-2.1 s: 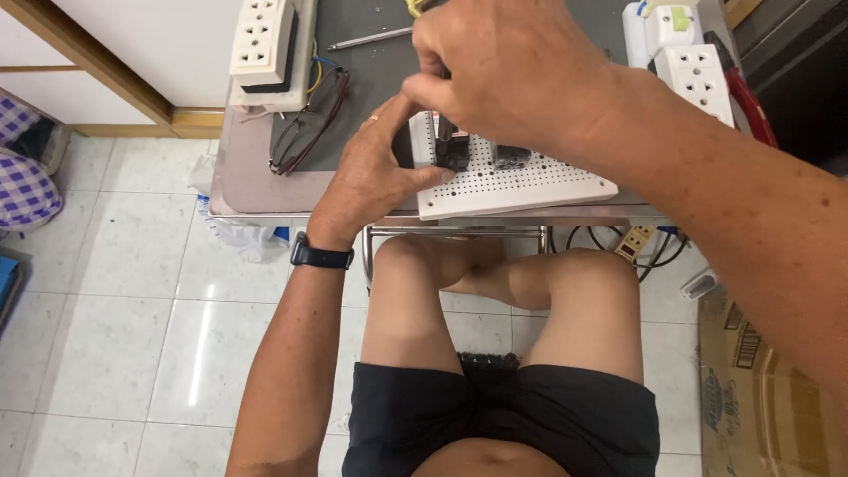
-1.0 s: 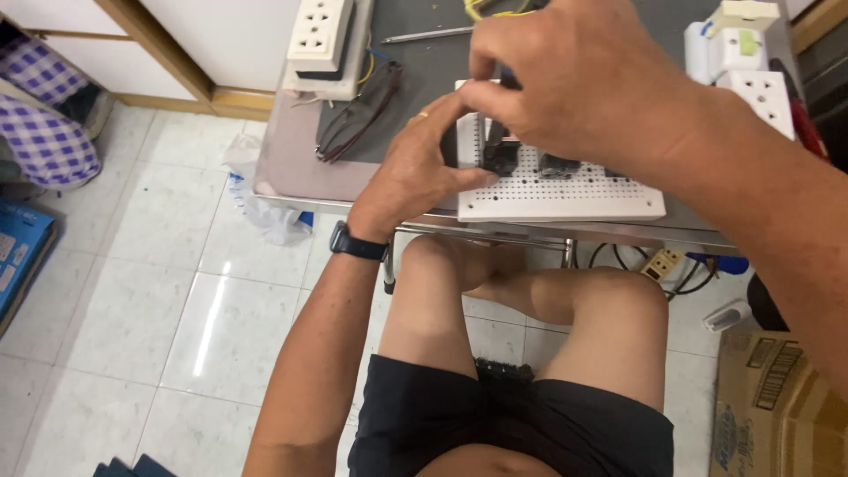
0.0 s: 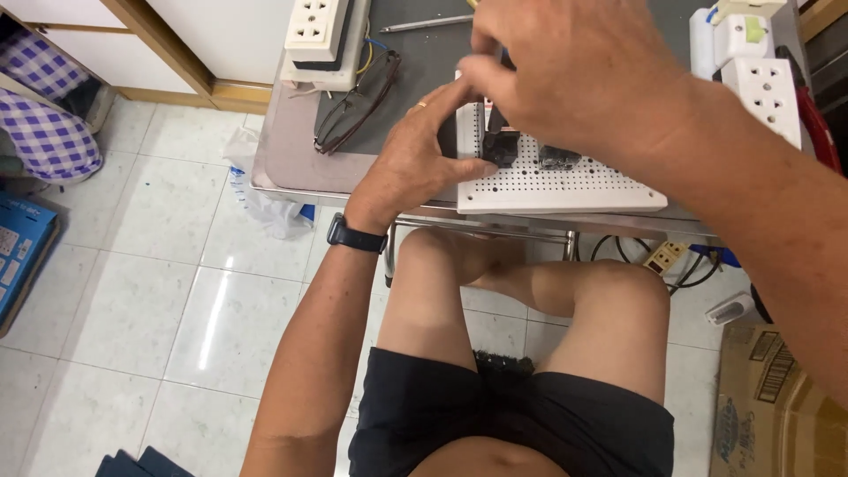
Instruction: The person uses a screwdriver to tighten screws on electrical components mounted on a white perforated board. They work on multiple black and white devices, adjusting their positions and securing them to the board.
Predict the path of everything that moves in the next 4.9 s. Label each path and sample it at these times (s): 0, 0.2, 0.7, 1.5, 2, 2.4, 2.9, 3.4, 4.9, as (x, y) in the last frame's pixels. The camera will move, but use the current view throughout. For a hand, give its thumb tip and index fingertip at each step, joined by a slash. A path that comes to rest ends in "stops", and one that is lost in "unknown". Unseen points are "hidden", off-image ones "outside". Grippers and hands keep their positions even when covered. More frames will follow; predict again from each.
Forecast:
black screwdriver with blue cap: (500, 106) (502, 80) (507, 79) (504, 87) (500, 82) (502, 74) (498, 111) (502, 83) (511, 81)
right hand: (485, 56)/(496, 55) (477, 72)/(487, 49) (484, 61)/(510, 54) (504, 76)/(455, 41) (485, 76)/(446, 56) (483, 90)/(469, 39) (498, 70)/(504, 58) (495, 76)/(475, 56) (507, 78)/(462, 47)

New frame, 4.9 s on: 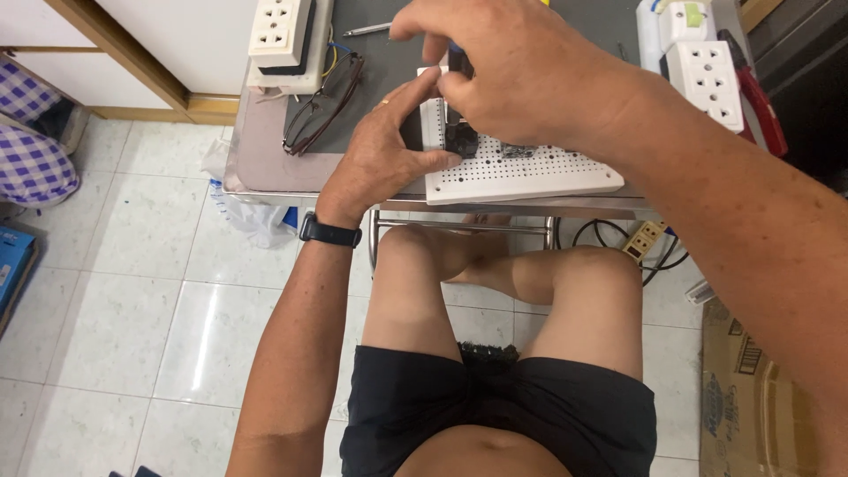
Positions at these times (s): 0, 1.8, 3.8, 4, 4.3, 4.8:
black screwdriver with blue cap: (457, 73) (461, 76) (449, 98) (451, 88) (450, 71) (456, 91)
right hand: (453, 70)/(408, 43) (451, 60)/(444, 29) (460, 56)/(445, 50) (498, 58)/(484, 66) (476, 53)/(460, 60) (495, 70)/(492, 67)

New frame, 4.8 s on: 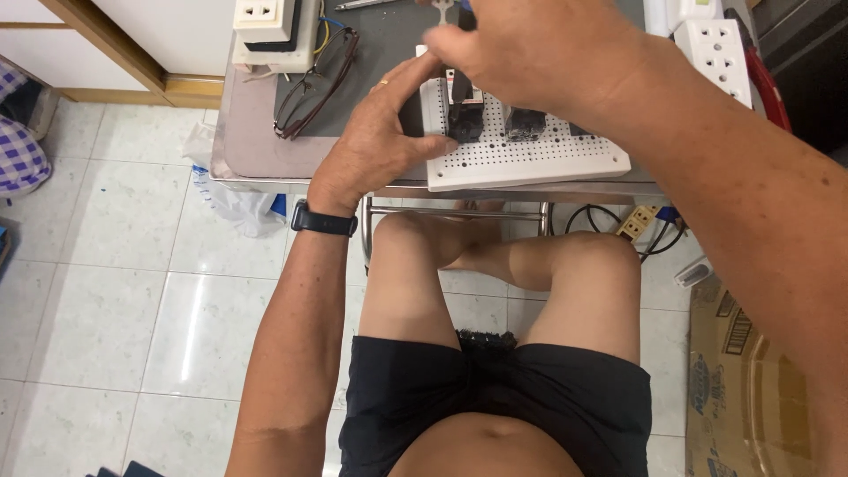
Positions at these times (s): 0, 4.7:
black screwdriver with blue cap: (462, 69) (467, 50)
right hand: (504, 46)/(502, 43) (466, 33)/(493, 29)

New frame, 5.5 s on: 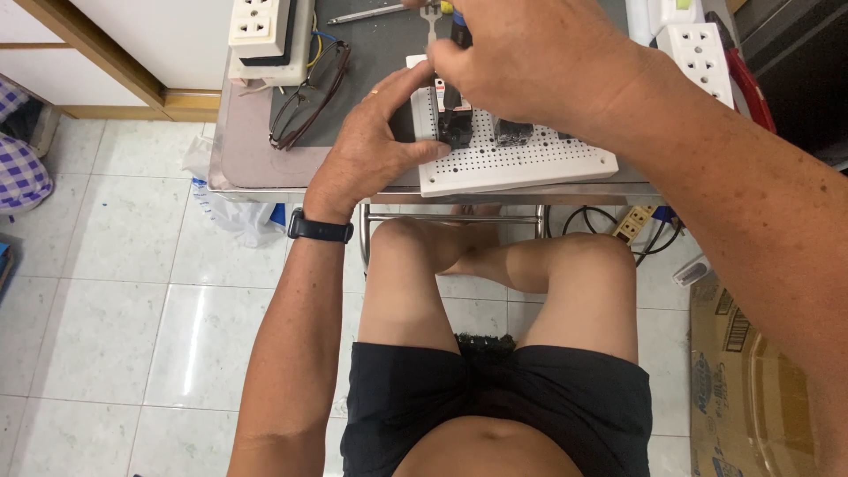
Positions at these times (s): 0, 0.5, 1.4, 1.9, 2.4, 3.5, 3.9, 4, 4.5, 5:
black screwdriver with blue cap: (457, 60) (455, 51) (453, 53) (460, 55) (461, 50) (482, 109) (478, 114) (478, 114) (489, 108) (548, 146)
right hand: (482, 40)/(489, 47) (447, 55)/(472, 40) (469, 59)/(467, 50) (460, 55)/(471, 34) (519, 32)/(510, 59) (477, 101)/(435, 52) (465, 101)/(432, 55) (464, 98)/(438, 58) (483, 100)/(449, 52) (556, 138)/(564, 79)

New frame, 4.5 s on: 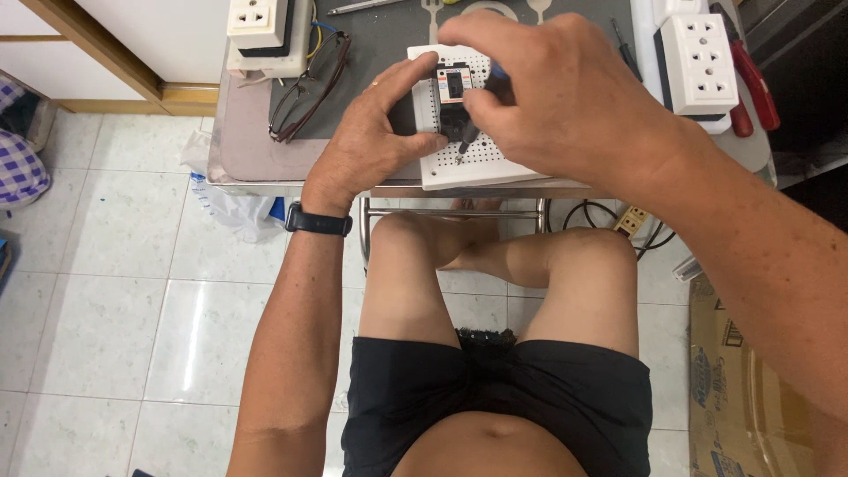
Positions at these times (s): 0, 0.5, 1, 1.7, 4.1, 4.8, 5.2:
black screwdriver with blue cap: (488, 98) (547, 137) (581, 131) (479, 51) stops
right hand: (482, 89)/(447, 41) (555, 129)/(563, 69) (597, 114)/(612, 63) (498, 35)/(478, 12) (478, 43)/(447, 7) (471, 38)/(482, 21) (470, 26)/(476, 26)

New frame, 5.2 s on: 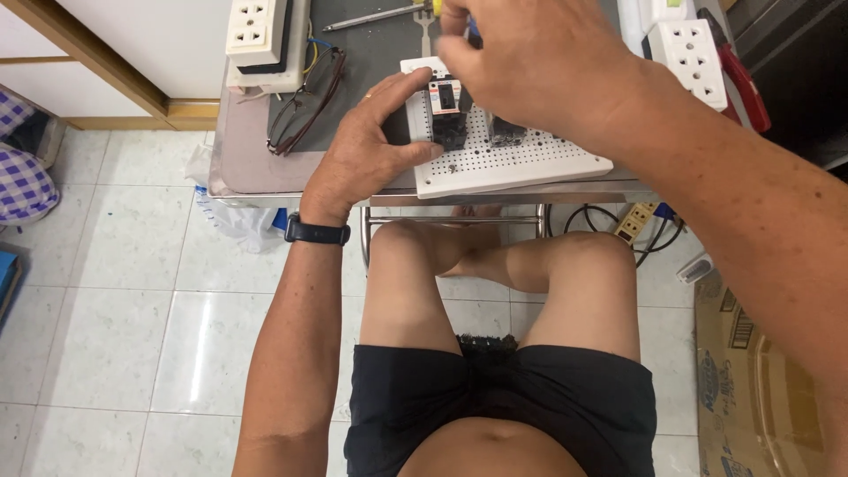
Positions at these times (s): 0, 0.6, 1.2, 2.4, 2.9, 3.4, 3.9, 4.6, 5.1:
right hand: (459, 39)/(465, 39) (462, 56)/(434, 19) (468, 63)/(419, 20) (477, 48)/(459, 14) (464, 49)/(460, 17) (453, 51)/(436, 10) (466, 52)/(437, 17) (471, 63)/(415, 31) (457, 63)/(418, 28)

